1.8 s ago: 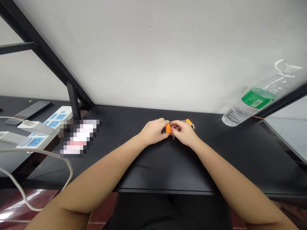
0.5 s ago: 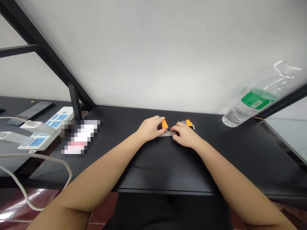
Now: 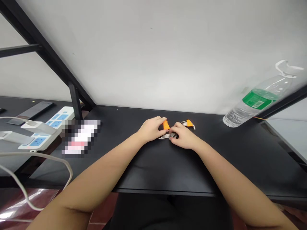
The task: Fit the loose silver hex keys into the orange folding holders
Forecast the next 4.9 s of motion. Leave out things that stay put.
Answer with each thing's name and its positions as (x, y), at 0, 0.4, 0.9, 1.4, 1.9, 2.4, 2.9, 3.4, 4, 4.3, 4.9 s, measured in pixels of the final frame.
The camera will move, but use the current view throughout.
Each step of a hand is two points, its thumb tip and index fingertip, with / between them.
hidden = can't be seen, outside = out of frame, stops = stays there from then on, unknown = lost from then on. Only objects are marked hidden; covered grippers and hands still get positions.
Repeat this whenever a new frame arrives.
thin silver hex key: hidden (172, 127) (173, 127) (171, 129) (171, 133) hidden hidden hidden hidden hidden hidden
thinnest silver hex key: hidden hidden hidden hidden hidden (173, 126) (175, 130) (168, 134) hidden hidden hidden
largest silver hex key: (166, 138) (166, 138) (166, 138) (166, 138) (166, 138) (166, 138) (166, 138) (166, 138) (164, 137) (165, 137) (173, 125)
left hand: (167, 130)/(167, 120) (170, 134)/(170, 128) (165, 133)/(168, 124) (166, 131)/(166, 121) (167, 132)/(168, 121) (171, 134)/(173, 125) (164, 128)/(166, 118) (165, 129)/(166, 118) (164, 127)/(166, 117) stops
right hand: (172, 138)/(170, 136) (173, 129)/(171, 128) (179, 130)/(177, 131) (177, 132)/(172, 131) (176, 131)/(171, 131) (174, 128)/(173, 130) (180, 133)/(182, 134) (171, 138)/(170, 137) (171, 139)/(170, 141) (175, 138)/(173, 140) (181, 128)/(179, 130)

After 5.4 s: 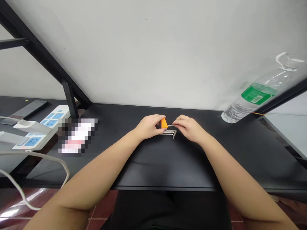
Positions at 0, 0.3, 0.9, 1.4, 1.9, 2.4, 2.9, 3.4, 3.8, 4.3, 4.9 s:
orange hex key holder: (164, 123) (166, 125) (162, 121) (158, 120) (162, 123) (162, 123) (163, 123) (166, 124) (162, 120) (160, 118) (160, 119)
largest silver hex key: (170, 125) (169, 127) (166, 127) (162, 124) (166, 128) (165, 128) (167, 129) (170, 130) (166, 126) (161, 126) (162, 125)
long silver hex key: (169, 134) (169, 134) (169, 134) (166, 133) (170, 124) (169, 123) (168, 126) (169, 127) hidden hidden hidden
left hand: (166, 129)/(167, 118) (166, 130)/(168, 119) (161, 125)/(165, 116) (158, 124)/(161, 116) (162, 127)/(164, 118) (162, 127)/(164, 119) (162, 127)/(166, 120) (165, 127)/(168, 120) (162, 124)/(165, 116) (158, 122)/(164, 114) (159, 123)/(163, 115)
right hand: (177, 124)/(172, 126) (168, 128)/(170, 126) (168, 127)/(170, 131) (175, 134)/(175, 136) (176, 124)/(174, 127) (178, 123)/(174, 126) (173, 126)/(167, 128) (170, 126)/(170, 127) (172, 129)/(172, 131) (177, 133)/(176, 134) (176, 136)/(175, 138)

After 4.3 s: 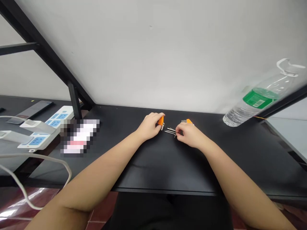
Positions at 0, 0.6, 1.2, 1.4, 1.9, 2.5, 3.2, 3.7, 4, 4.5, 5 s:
orange hex key holder: (161, 120) (161, 121) (163, 125) (159, 120) (160, 120) (163, 123) (166, 127) (163, 122) (163, 122) (164, 126) (166, 128)
largest silver hex key: (163, 128) (164, 127) (166, 131) (163, 125) (164, 126) (166, 130) (170, 134) (167, 129) (166, 128) (167, 132) (169, 135)
medium silver hex key: (170, 133) (169, 136) (170, 126) (168, 133) (169, 134) (169, 134) (168, 134) (168, 134) (168, 138) (171, 124) (171, 126)
left hand: (159, 124)/(165, 117) (160, 125)/(165, 117) (162, 129)/(166, 121) (160, 124)/(162, 116) (161, 124)/(162, 115) (162, 127)/(166, 119) (165, 130)/(170, 123) (162, 126)/(167, 117) (162, 126)/(167, 117) (162, 128)/(167, 121) (165, 131)/(169, 124)
right hand: (178, 135)/(177, 136) (177, 138)/(176, 140) (176, 127)/(172, 129) (175, 133)/(173, 136) (180, 128)/(177, 129) (176, 124)/(173, 126) (173, 130)/(166, 130) (173, 134)/(171, 135) (176, 139)/(175, 140) (178, 125)/(175, 128) (175, 128)/(170, 129)

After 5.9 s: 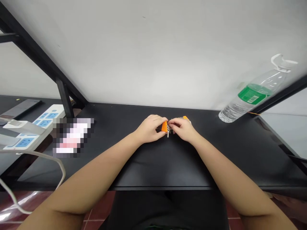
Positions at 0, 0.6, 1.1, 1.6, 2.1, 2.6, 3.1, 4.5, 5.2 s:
orange hex key holder: (165, 127) (159, 122) (161, 124) (163, 126) (165, 127) (159, 119) (163, 124) (165, 127) (162, 122)
thin silver hex key: hidden hidden (171, 129) (170, 130) (170, 130) (169, 130) (170, 121) (169, 123) hidden
thinnest silver hex key: (172, 120) (172, 120) (172, 120) (172, 120) (172, 120) (172, 120) hidden hidden (172, 128)
largest silver hex key: (168, 134) (163, 128) (165, 131) (167, 132) (169, 134) (162, 126) (166, 130) (168, 134) (164, 129)
left hand: (164, 130)/(169, 123) (159, 125)/(163, 117) (161, 127)/(165, 120) (163, 128)/(167, 121) (166, 130)/(170, 121) (159, 123)/(163, 113) (164, 129)/(166, 119) (166, 131)/(170, 123) (162, 126)/(168, 117)
right hand: (170, 126)/(167, 127) (175, 129)/(173, 131) (173, 123)/(167, 124) (174, 126)/(167, 128) (168, 123)/(169, 124) (175, 131)/(173, 131) (175, 126)/(173, 127) (169, 125)/(170, 124) (178, 127)/(178, 129)

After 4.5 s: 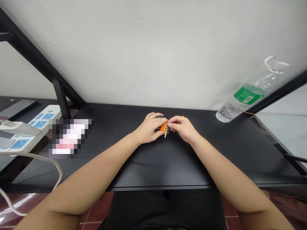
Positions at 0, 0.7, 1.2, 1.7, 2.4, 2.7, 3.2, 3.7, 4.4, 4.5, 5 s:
orange hex key holder: (163, 127) (160, 123) (160, 122) (162, 125) (162, 124) (161, 125) (163, 127) (154, 122) (153, 117) stops
orange hex key holder: (183, 118) (183, 118) (183, 118) (183, 118) (183, 118) (183, 118) (183, 118) (184, 119) (171, 124) (169, 124) (164, 125)
thinnest silver hex key: hidden (170, 128) (169, 122) (169, 119) (168, 120) (167, 121) (167, 123) hidden hidden hidden hidden
largest silver hex key: (166, 134) (162, 129) (161, 129) (164, 131) (164, 130) (163, 132) (166, 134) (158, 126) hidden hidden hidden
bunch of silver hex keys: hidden hidden hidden hidden hidden hidden hidden (178, 119) (165, 125) (164, 125) (166, 126)
left hand: (163, 131)/(168, 123) (160, 126)/(166, 117) (159, 126)/(165, 117) (161, 129)/(166, 118) (160, 128)/(165, 118) (160, 129)/(165, 121) (164, 131)/(169, 122) (157, 126)/(157, 117) (160, 126)/(163, 122) (166, 131)/(166, 126) (170, 130)/(167, 121)
right hand: (167, 125)/(168, 124) (176, 127)/(175, 129) (177, 124)/(177, 125) (176, 120)/(174, 122) (175, 122)/(173, 124) (172, 123)/(171, 126) (169, 125)/(166, 128) (183, 122)/(182, 118) (173, 125)/(169, 123) (172, 125)/(167, 122) (170, 125)/(163, 123)

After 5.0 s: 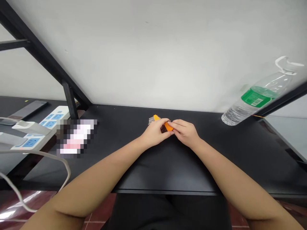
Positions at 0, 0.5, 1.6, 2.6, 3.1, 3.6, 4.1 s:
large silver hex key: hidden hidden hidden hidden (178, 131) (178, 132) (179, 124)
left hand: (174, 133)/(171, 123) (170, 135)/(170, 118) (173, 135)/(174, 124) (167, 132)/(166, 122) (166, 132)/(166, 122) (167, 133)/(167, 122) (169, 131)/(169, 120)
right hand: (174, 127)/(167, 125) (174, 133)/(167, 118) (172, 122)/(173, 131) (176, 124)/(186, 129) (178, 127)/(179, 131) (183, 133)/(182, 136) (179, 127)/(176, 124)

